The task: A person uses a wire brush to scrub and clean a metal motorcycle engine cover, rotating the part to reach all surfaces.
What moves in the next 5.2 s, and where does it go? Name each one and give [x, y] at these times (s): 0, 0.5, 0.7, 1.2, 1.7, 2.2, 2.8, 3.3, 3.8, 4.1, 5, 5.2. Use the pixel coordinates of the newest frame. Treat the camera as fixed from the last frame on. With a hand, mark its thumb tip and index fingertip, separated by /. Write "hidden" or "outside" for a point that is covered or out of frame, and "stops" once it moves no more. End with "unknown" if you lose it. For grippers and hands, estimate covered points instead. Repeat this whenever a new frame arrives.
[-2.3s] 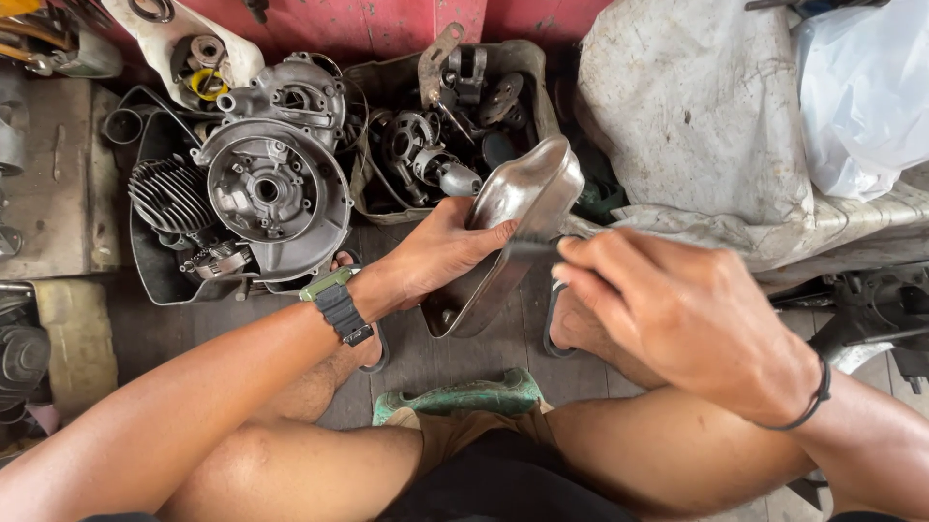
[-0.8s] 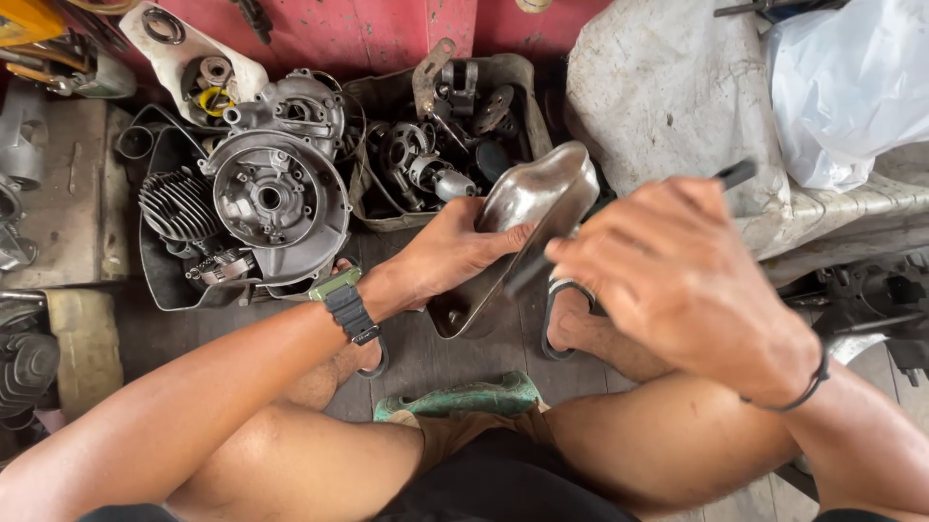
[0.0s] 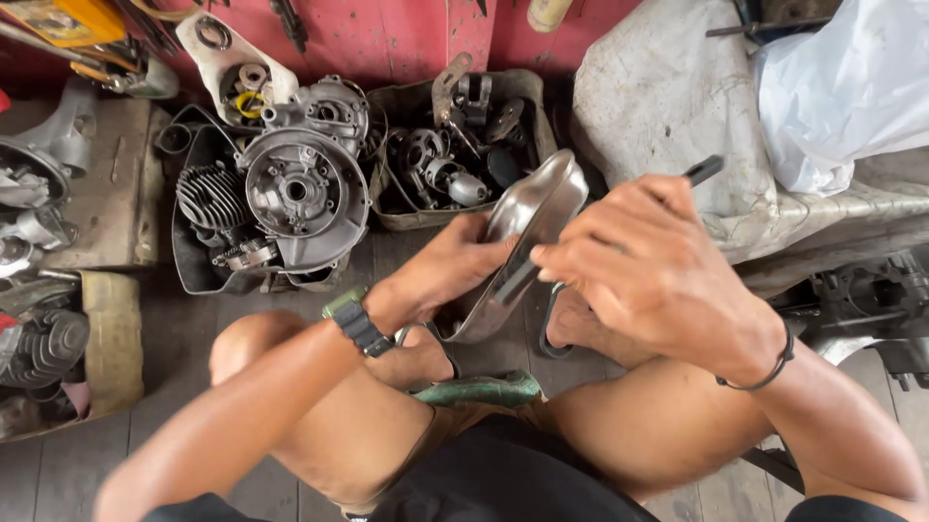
shiny metal engine cover: [520, 244] [508, 241] [504, 230] [490, 214] [494, 215] [495, 219] [510, 216] [507, 208] [511, 208] [511, 212] [512, 207] [509, 202]
black-handled wire brush: [607, 226] [597, 186] [602, 137] [574, 117] [556, 161] [577, 140] [583, 151] [610, 134] [606, 137] [611, 132] [622, 143] [634, 125]
left hand: [532, 235]/[531, 244] [530, 229]/[532, 237] [521, 211]/[531, 220] [513, 199]/[522, 203] [514, 197]/[518, 207] [518, 199]/[528, 205] [529, 203]/[532, 212] [527, 188]/[534, 207] [533, 189]/[548, 215] [530, 183]/[531, 207] [538, 188]/[538, 212] [542, 183]/[555, 209]
right hand: [552, 254]/[547, 263] [538, 232]/[525, 234] [551, 175]/[548, 175] [553, 159]/[528, 175] [544, 197]/[505, 206] [528, 184]/[517, 185] [530, 187]/[537, 201] [567, 154]/[543, 173] [584, 160]/[544, 171] [580, 150]/[546, 171] [577, 168]/[550, 181] [573, 151]/[565, 165]

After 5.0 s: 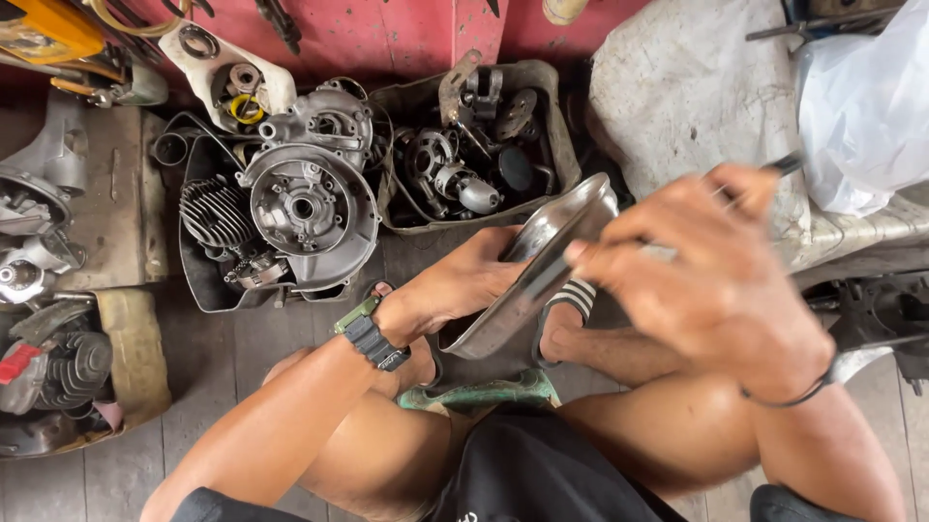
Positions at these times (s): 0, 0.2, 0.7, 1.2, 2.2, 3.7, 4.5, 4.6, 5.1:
black-handled wire brush: [658, 226] [672, 208] [619, 255] [630, 244] [622, 258] [631, 245] [618, 254] [637, 231] [615, 265]
left hand: [563, 259]/[560, 264] [568, 261]/[579, 268] [552, 265]/[545, 278] [551, 268]/[550, 258] [557, 272]/[555, 276] [555, 271]/[563, 270] [550, 271]/[560, 273] [553, 273]/[565, 267] [553, 267]/[558, 271]
right hand: [606, 243]/[577, 263] [603, 224]/[594, 246] [572, 270]/[551, 291] [579, 263]/[559, 285] [573, 275]/[561, 301] [604, 255]/[561, 279] [575, 266]/[549, 294] [604, 235]/[561, 266] [570, 278]/[554, 300]

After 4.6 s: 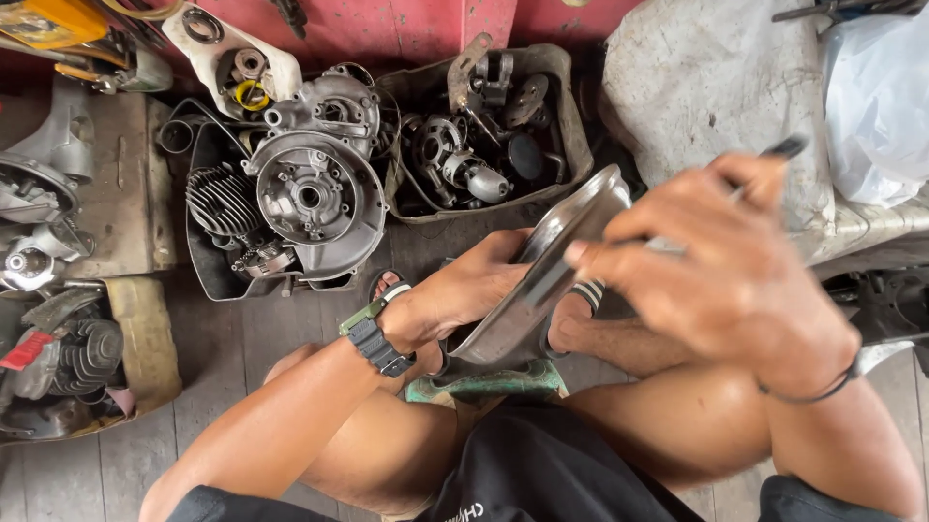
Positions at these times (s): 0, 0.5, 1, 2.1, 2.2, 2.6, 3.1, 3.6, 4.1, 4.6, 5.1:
shiny metal engine cover: [543, 265] [542, 263] [536, 248] [522, 239] [522, 237] [523, 232] [528, 227] [522, 224] [520, 223] [520, 224] [512, 221]
black-handled wire brush: [660, 220] [636, 256] [605, 244] [578, 259] [559, 286] [547, 310] [538, 332] [536, 322] [551, 292] [559, 284] [544, 309]
left hand: [569, 264]/[579, 258] [569, 258]/[573, 262] [563, 229]/[577, 224] [542, 217]/[550, 218] [541, 224]/[535, 230] [539, 216]/[540, 228] [546, 216]/[541, 231] [538, 216]/[539, 224] [531, 211]/[529, 226] [525, 222]/[540, 218] [529, 232]/[536, 229]
right hand: [625, 225]/[579, 257] [589, 270]/[571, 292] [593, 256]/[639, 265] [563, 281]/[594, 274] [553, 318]/[560, 293] [534, 329]/[554, 317] [532, 329]/[559, 345] [523, 330]/[557, 340] [536, 311]/[572, 312] [542, 309]/[578, 310] [536, 329]/[553, 321]

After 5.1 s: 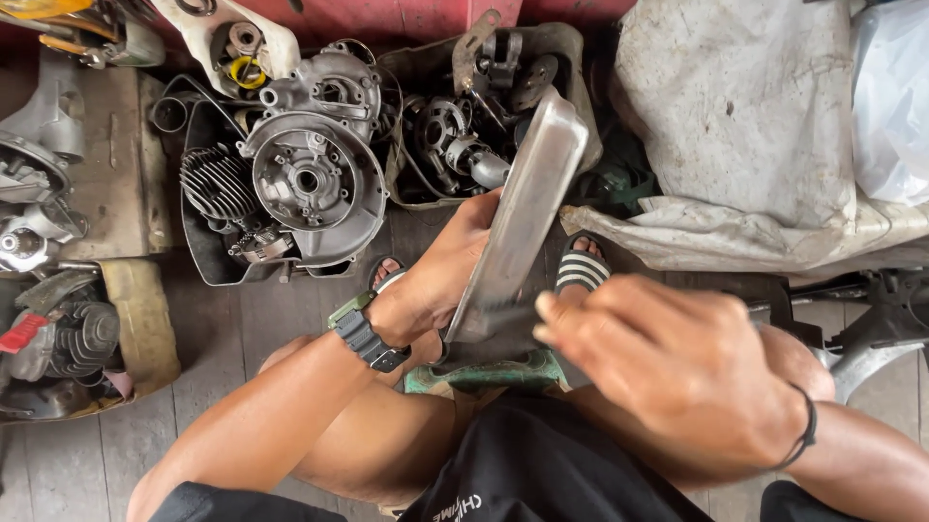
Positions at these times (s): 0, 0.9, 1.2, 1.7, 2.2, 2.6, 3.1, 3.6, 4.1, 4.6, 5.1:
shiny metal engine cover: [520, 215] [526, 223] [527, 222] [532, 235] [531, 237] [532, 236] [531, 240] stops
black-handled wire brush: [553, 313] [566, 295] [568, 295] [563, 305] [575, 280] [576, 287] [569, 299] [596, 261] [584, 278] [566, 290] [591, 257]
right hand: [543, 334]/[562, 327] [550, 320]/[582, 313] [557, 321]/[573, 313] [559, 320]/[576, 317] [562, 300]/[591, 312] [557, 314]/[594, 312] [562, 315]/[574, 299] [578, 275]/[615, 280] [569, 278]/[614, 305] [565, 305]/[571, 296] [608, 253]/[603, 252]

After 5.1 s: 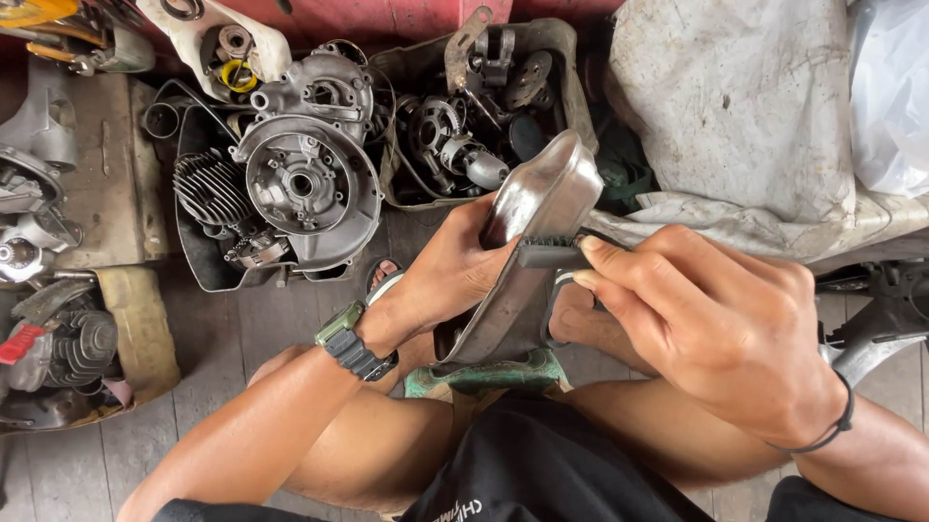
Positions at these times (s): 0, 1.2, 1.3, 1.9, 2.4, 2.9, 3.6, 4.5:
shiny metal engine cover: [523, 245] [521, 257] [527, 265] [523, 261] [511, 248] stops
black-handled wire brush: [585, 260] [588, 256] [562, 295] [580, 282] [587, 273] [602, 244] [608, 253] [616, 236]
left hand: [542, 233]/[527, 237] [547, 256]/[564, 230] [545, 261]/[563, 238] [552, 267]/[568, 228] [540, 265]/[558, 243] [534, 269]/[563, 242] [535, 244]/[550, 208] [532, 236]/[539, 220]
right hand: [602, 256]/[597, 255] [579, 282]/[597, 250] [557, 312]/[563, 291] [578, 303]/[581, 272] [576, 289]/[586, 269] [596, 271]/[613, 240] [604, 274]/[629, 267] [609, 260]/[638, 253]

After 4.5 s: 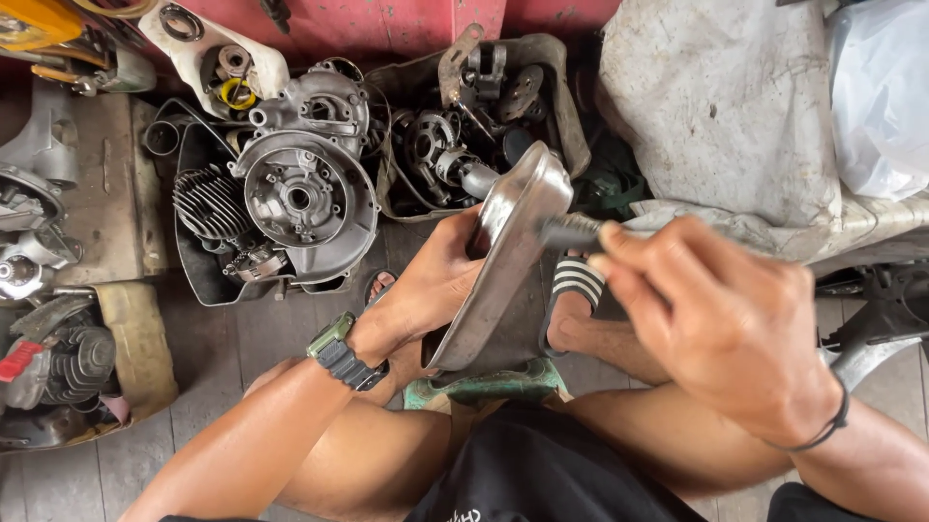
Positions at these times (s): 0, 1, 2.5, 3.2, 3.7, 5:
black-handled wire brush: [604, 242] [602, 257] [600, 261] [594, 264] [593, 267] [584, 260]
left hand: [523, 244]/[531, 229] [525, 244]/[509, 247] [520, 243]/[509, 240] [518, 246]/[507, 243] [519, 244]/[509, 239] [506, 270]/[511, 217]
right hand: [597, 266]/[626, 259] [590, 281]/[622, 275] [595, 278]/[609, 264] [598, 277]/[603, 265] [599, 278]/[598, 269] [576, 281]/[595, 263]

